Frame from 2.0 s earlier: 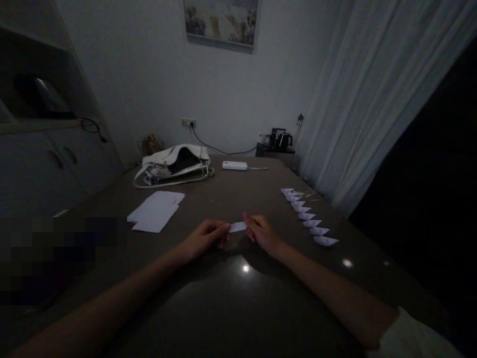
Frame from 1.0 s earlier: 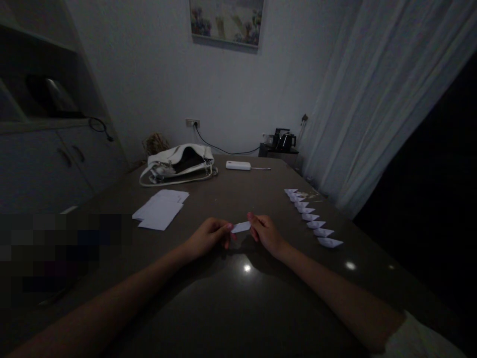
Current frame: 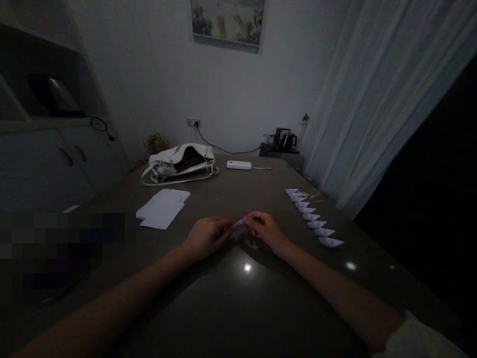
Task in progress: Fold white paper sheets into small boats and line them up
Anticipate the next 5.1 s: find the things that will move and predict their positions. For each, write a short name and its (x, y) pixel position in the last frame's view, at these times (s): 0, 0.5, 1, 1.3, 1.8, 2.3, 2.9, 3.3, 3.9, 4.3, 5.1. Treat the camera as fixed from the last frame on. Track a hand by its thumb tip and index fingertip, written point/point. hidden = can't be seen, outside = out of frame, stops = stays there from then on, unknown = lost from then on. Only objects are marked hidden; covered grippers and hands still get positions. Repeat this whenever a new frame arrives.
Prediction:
left hand: (234, 229)/(238, 228) (237, 231)/(237, 227) (235, 227)/(233, 227) (235, 232)/(234, 232) (234, 233)/(231, 235) (236, 223)/(232, 235) (236, 221)/(234, 232) (236, 221)/(235, 233) (239, 227)/(240, 226) stops
right hand: (244, 218)/(244, 223) (240, 227)/(239, 222) (240, 225)/(242, 225) (238, 230)/(239, 231) (238, 230)/(240, 230) (240, 233)/(243, 235) (239, 228)/(240, 229) stops

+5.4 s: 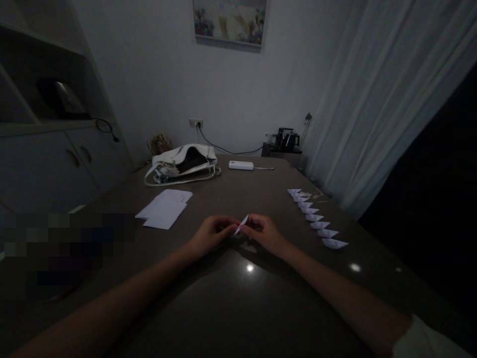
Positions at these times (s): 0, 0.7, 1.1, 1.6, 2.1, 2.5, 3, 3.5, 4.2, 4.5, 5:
left hand: (240, 227)/(242, 228) (241, 230)/(242, 230) (241, 230)/(242, 229) (241, 230)/(243, 229) (241, 234)/(241, 232) (241, 234)/(241, 230) (237, 227)/(238, 224) (234, 227)/(240, 225) (235, 232)/(238, 229) (237, 236)/(242, 232) (238, 237)/(241, 233)
right hand: (239, 227)/(241, 230) (240, 227)/(243, 232) (240, 228)/(243, 232) (240, 227)/(242, 232) (239, 231)/(244, 235) (243, 232)/(244, 234) (243, 224)/(243, 229) (241, 228)/(240, 230) (241, 230)/(241, 233) (240, 235)/(239, 235) (240, 237)/(239, 238)

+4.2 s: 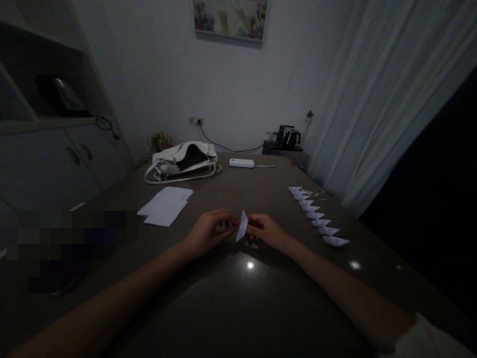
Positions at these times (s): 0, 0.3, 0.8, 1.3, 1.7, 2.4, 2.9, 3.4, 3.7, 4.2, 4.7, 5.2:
left hand: (236, 229)/(239, 226) (238, 233)/(242, 229) (239, 234)/(241, 231) (238, 236)/(240, 236) (238, 228)/(243, 231) (240, 225)/(239, 231) (239, 231)/(246, 225) (240, 235)/(242, 235) (238, 228)/(239, 223) (242, 229)/(246, 222) (242, 230)/(246, 224) (248, 236)/(243, 220)
right hand: (242, 228)/(242, 230) (240, 232)/(240, 232) (240, 234)/(240, 235) (241, 238)/(242, 237) (239, 231)/(239, 234) (241, 226)/(245, 235) (241, 228)/(239, 232) (238, 237)/(240, 239) (241, 228)/(240, 228) (245, 214)/(241, 219) (244, 220)/(245, 219) (243, 223)/(241, 217)

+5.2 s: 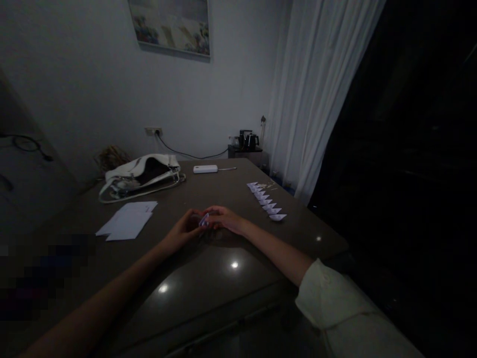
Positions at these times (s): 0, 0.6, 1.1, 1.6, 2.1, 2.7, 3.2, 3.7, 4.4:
left hand: (208, 227)/(205, 217) (205, 221)/(203, 219) (204, 219)/(203, 221) (202, 218)/(201, 218) stops

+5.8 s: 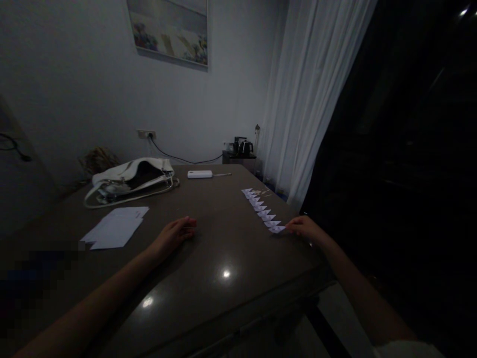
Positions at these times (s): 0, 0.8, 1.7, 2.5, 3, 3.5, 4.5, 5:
white paper sheet: (115, 230) (115, 230) (115, 230) (125, 222) (128, 218) stops
left hand: (191, 217)/(194, 222) (193, 217)/(195, 222) (173, 221)/(175, 223) (139, 229)/(119, 223) (133, 225)/(114, 219) (130, 222)/(114, 217) (130, 222)/(115, 218) (131, 224)/(118, 219)
right hand: (285, 226)/(287, 230) (286, 222)/(287, 227) (174, 244)/(173, 246) (172, 246)/(177, 249) stops

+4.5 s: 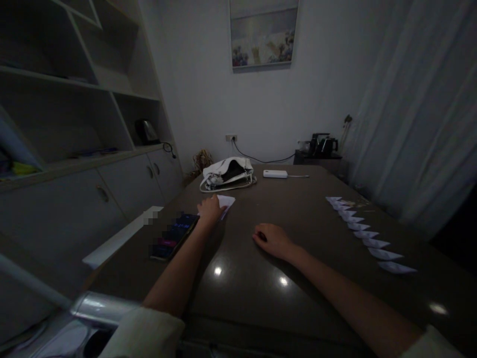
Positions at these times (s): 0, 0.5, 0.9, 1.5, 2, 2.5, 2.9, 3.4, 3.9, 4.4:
white paper sheet: (225, 204) (226, 204) (226, 205) (227, 206) (227, 205) (228, 205) (228, 205) (228, 205) (227, 204) (258, 202)
left hand: (226, 206)/(217, 200) (226, 208)/(219, 202) (228, 212)/(221, 203) (228, 211)/(223, 203) (230, 213)/(224, 210) (229, 213)/(224, 210) (227, 214)/(224, 212) (227, 215)/(224, 212) (227, 208)/(223, 209) (251, 199)/(251, 202)
right hand: (256, 237)/(259, 240) (256, 237)/(259, 240) (256, 236)/(259, 240) (256, 236)/(260, 240) (256, 236)/(259, 240) (255, 236)/(259, 240) (256, 236)/(259, 240) (256, 236)/(259, 240) (256, 237)/(259, 241) (259, 215)/(259, 216)

